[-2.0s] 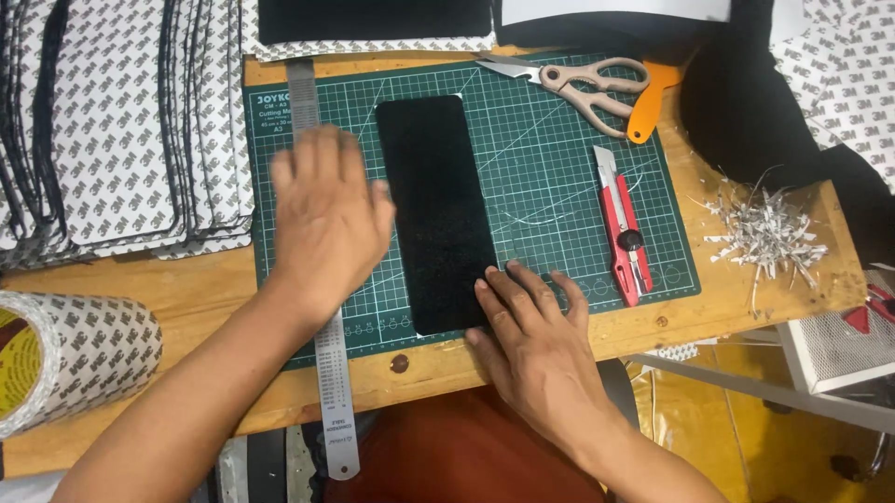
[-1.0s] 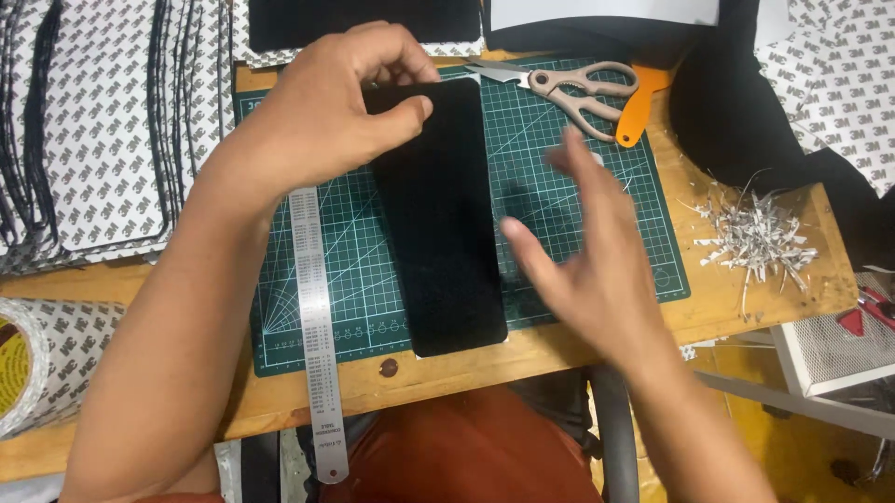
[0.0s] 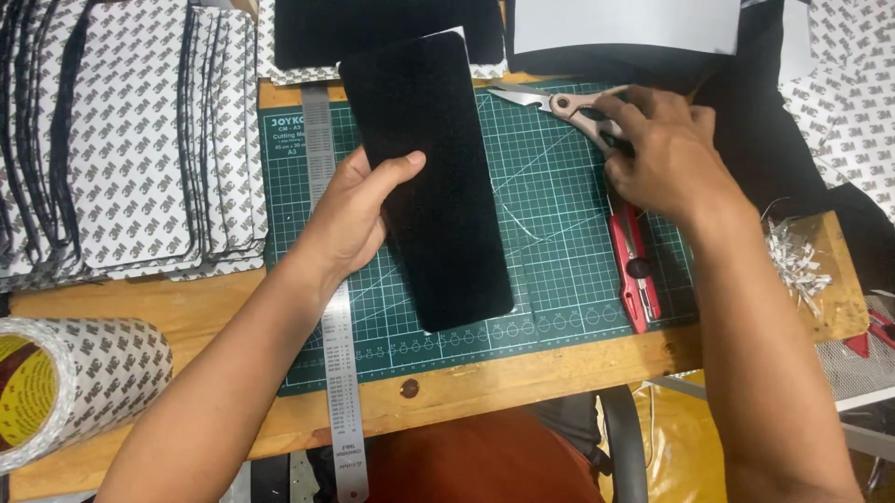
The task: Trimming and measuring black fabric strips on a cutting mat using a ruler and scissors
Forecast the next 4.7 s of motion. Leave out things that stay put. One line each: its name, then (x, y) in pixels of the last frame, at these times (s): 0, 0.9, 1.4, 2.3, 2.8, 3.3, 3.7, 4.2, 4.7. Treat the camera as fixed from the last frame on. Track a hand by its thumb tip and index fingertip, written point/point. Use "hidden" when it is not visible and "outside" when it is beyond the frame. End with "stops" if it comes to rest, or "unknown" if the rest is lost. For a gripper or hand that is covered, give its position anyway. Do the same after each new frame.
black fabric strip with white backing: (431, 186) (428, 196) (425, 200) (431, 217) (433, 212) (420, 201) (430, 214) stops
beige-handled scissors: (578, 110) (640, 126) (572, 350) (512, 278) (516, 265) (524, 306) (512, 274) (506, 258) (505, 254)
thin white backing sliver: (520, 225) (513, 238) (511, 225) (520, 223) (521, 212) (499, 196) (520, 208) stops
left hand: (420, 160)/(423, 140) (425, 171)/(426, 156) (421, 168)/(425, 148) (421, 172)/(423, 160) (439, 187)/(429, 151) (422, 171)/(410, 144) (432, 183)/(430, 158) (434, 184)/(430, 155) (441, 187)/(436, 168)
right hand: (616, 159)/(598, 102) (697, 136)/(645, 135) (584, 442)/(551, 371) (515, 346)/(492, 313) (514, 328)/(492, 292) (534, 379)/(499, 330) (518, 345)/(495, 294) (505, 322)/(486, 289) (503, 315)/(483, 283)

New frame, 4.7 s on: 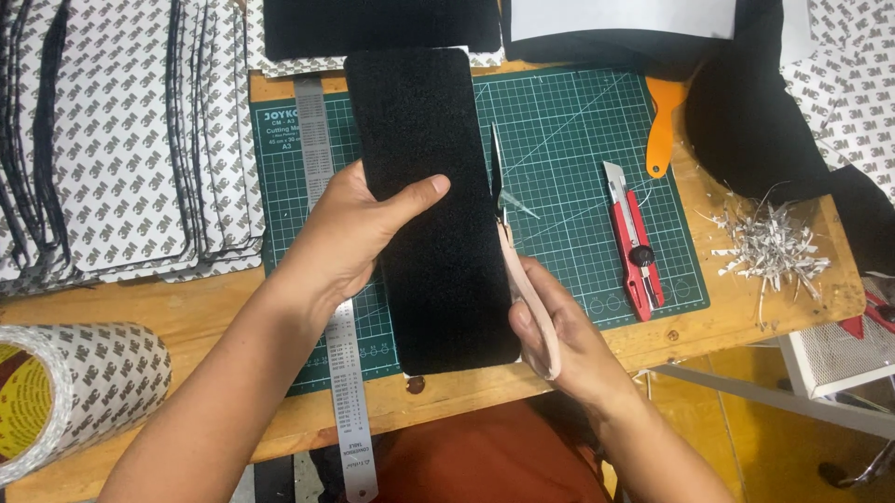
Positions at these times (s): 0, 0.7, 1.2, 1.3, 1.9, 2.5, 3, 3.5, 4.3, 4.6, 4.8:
black fabric strip with white backing: (434, 212) (434, 209) (435, 206) (435, 207) (435, 207) (430, 202) (420, 200) (417, 200) (396, 181) stops
beige-handled scissors: (510, 247) (514, 250) (513, 247) (513, 247) (512, 247) (514, 245) (596, 219) (648, 195) (545, 292) (559, 280) (558, 291)
thin white backing sliver: (522, 205) (522, 199) (522, 195) (523, 199) (523, 215) (525, 219) (545, 208) (565, 197) (504, 243) (481, 260) (479, 261)
left hand: (446, 180)/(439, 161) (443, 178)/(438, 159) (448, 181)/(446, 162) (448, 182)/(445, 164) (449, 184)/(443, 161) (445, 179)/(439, 156) (427, 167)/(422, 149) (420, 160)/(400, 134) (503, 251)/(521, 196) (483, 217)/(495, 202) (476, 221)/(491, 228)
right hand: (511, 309)/(489, 277) (523, 311)/(505, 261) (523, 310)/(502, 260) (518, 306)/(492, 261) (516, 305)/(490, 263) (518, 294)/(499, 289) (598, 289)/(569, 249) (649, 258)/(635, 231) (581, 372)/(535, 308) (601, 356)/(539, 300) (631, 352)/(537, 303)

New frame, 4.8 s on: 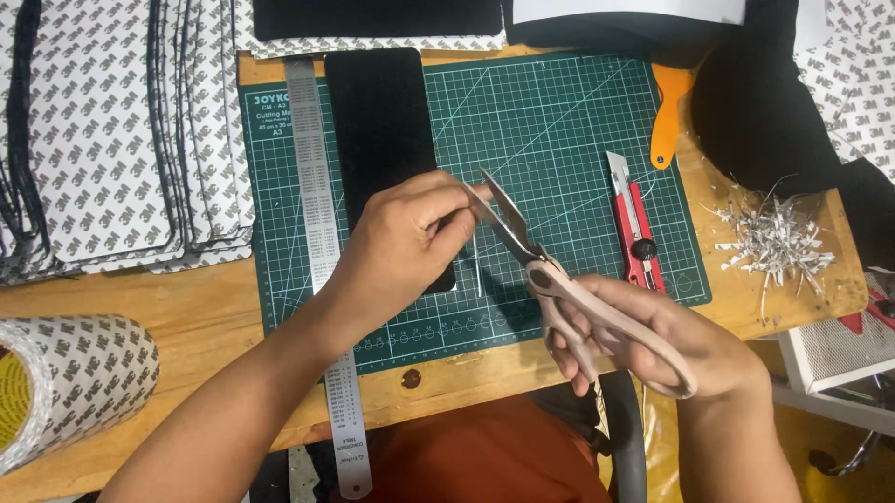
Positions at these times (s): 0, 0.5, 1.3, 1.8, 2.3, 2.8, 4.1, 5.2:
beige-handled scissors: (558, 288) (621, 173) (583, 138) stops
thin white backing sliver: (475, 254) (464, 235) (480, 231) (648, 251) (775, 266) (782, 252) hidden hidden
left hand: (473, 213)/(489, 220) (463, 192)/(461, 173) (480, 203)/(476, 194) (481, 224)/(488, 213) (468, 191)/(475, 195) (435, 168)/(437, 177) (380, 160)/(349, 100) (331, 119)/(300, 78)
right hand: (636, 355)/(536, 299) (632, 239)/(643, 167) (483, 250)/(491, 235) (628, 263)/(625, 245) (801, 245)/(793, 241) (815, 260)/(813, 239) (431, 165)/(445, 129) (437, 166)/(441, 131)

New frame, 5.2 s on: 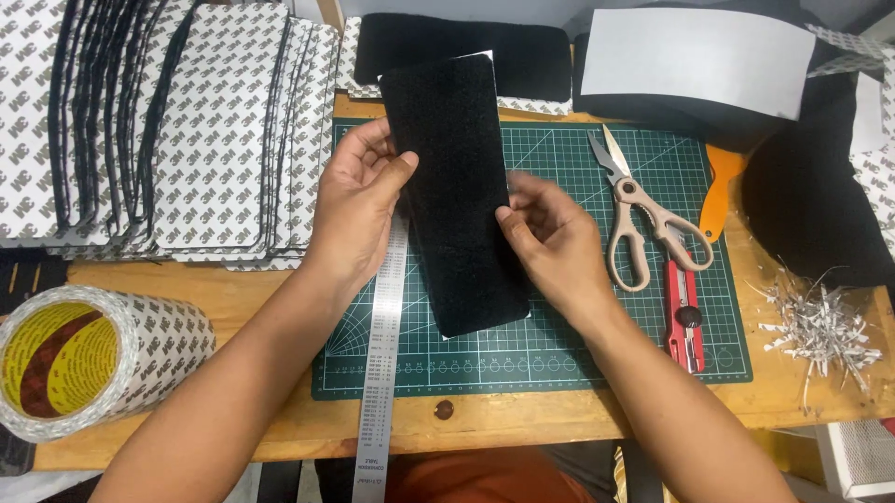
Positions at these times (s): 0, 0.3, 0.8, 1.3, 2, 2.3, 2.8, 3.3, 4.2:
black fabric strip with white backing: (457, 198) (466, 204) (476, 265) (453, 297) (444, 308) (443, 309) (438, 301) (429, 288) (435, 292)
beige-handled scissors: (636, 203) (636, 203) (636, 203) (636, 203) (635, 203) (634, 203) (671, 171) (551, 150) (531, 213)
left hand: (418, 158)/(398, 120) (426, 167)/(409, 126) (456, 182)/(455, 159) (471, 188)/(467, 191) (463, 198)/(450, 200) (463, 199)/(475, 174) (456, 190)/(465, 170) (439, 170)/(447, 151) (447, 178)/(456, 159)
right hand: (501, 211)/(508, 180) (505, 208)/(517, 168) (516, 207)/(517, 188) (511, 207)/(512, 193) (615, 261)/(653, 215) (634, 248)/(657, 202) (692, 245)/(700, 160) (538, 199)/(526, 179) (531, 267)/(499, 211)

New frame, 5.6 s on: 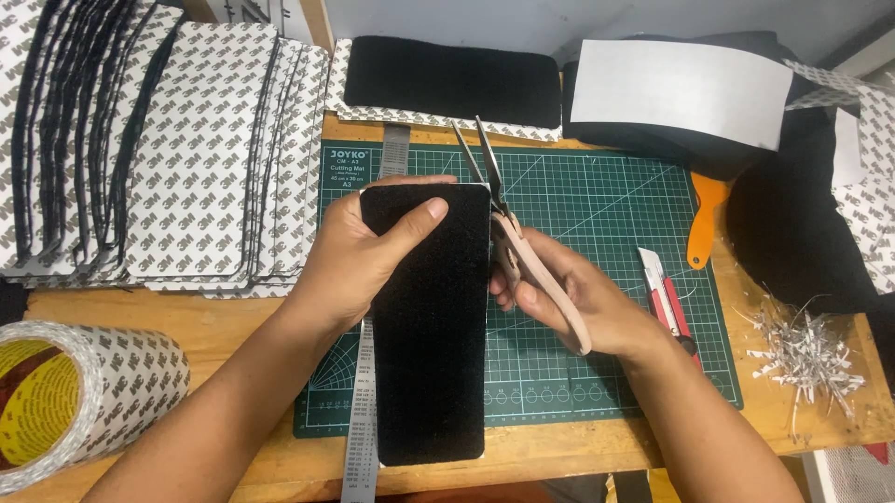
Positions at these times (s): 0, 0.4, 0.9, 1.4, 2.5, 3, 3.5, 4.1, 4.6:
black fabric strip with white backing: (431, 323) (430, 322) (431, 323) (430, 323) (430, 329) (433, 335) (434, 334) (471, 330) (482, 291)
beige-handled scissors: (515, 238) (513, 236) (515, 236) (518, 235) (540, 240) (545, 245) (563, 210) (558, 183) (569, 174)
left hand: (441, 206)/(451, 186) (441, 206)/(450, 185) (441, 205)/(451, 185) (442, 205)/(452, 184) (453, 216)/(465, 197) (460, 223)/(470, 208) (456, 220)/(467, 200) (473, 253)/(475, 209) (450, 241)/(438, 183)
right hand: (521, 296)/(486, 248) (518, 291)/(494, 268) (518, 289)/(494, 262) (521, 286)/(498, 256) (542, 291)/(518, 236) (551, 293)/(530, 235) (559, 258)/(546, 209) (523, 245)/(540, 202) (538, 218)/(575, 170)

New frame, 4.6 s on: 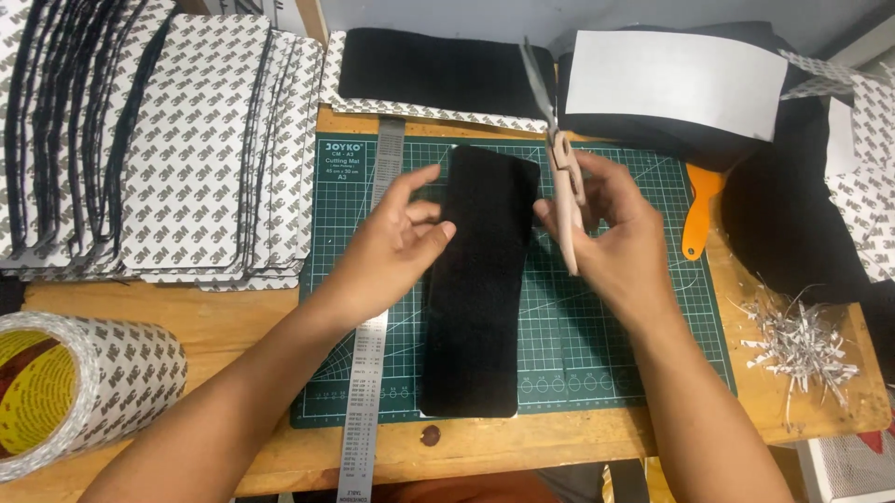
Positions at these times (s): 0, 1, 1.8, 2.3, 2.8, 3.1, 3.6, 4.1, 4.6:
black fabric strip with white backing: (477, 281) (478, 311) stops
beige-handled scissors: (564, 163) (505, 214) (496, 221) (508, 215) (502, 226) (504, 229) (529, 225) (537, 233) (523, 235)
left hand: (445, 231)/(433, 174) (452, 222)/(445, 212) (436, 213)/(434, 220) (428, 199)/(432, 204) (431, 231)/(434, 231) (438, 232)/(440, 237) (428, 199)/(438, 186) (463, 233)/(465, 232) (478, 251)/(479, 247)
right hand: (532, 207)/(569, 159) (536, 242)/(523, 176) (520, 246)/(511, 186) (541, 239)/(525, 175) (526, 243)/(516, 183) (504, 252)/(514, 187) (537, 264)/(556, 209) (560, 274)/(567, 234) (501, 261)/(503, 224)

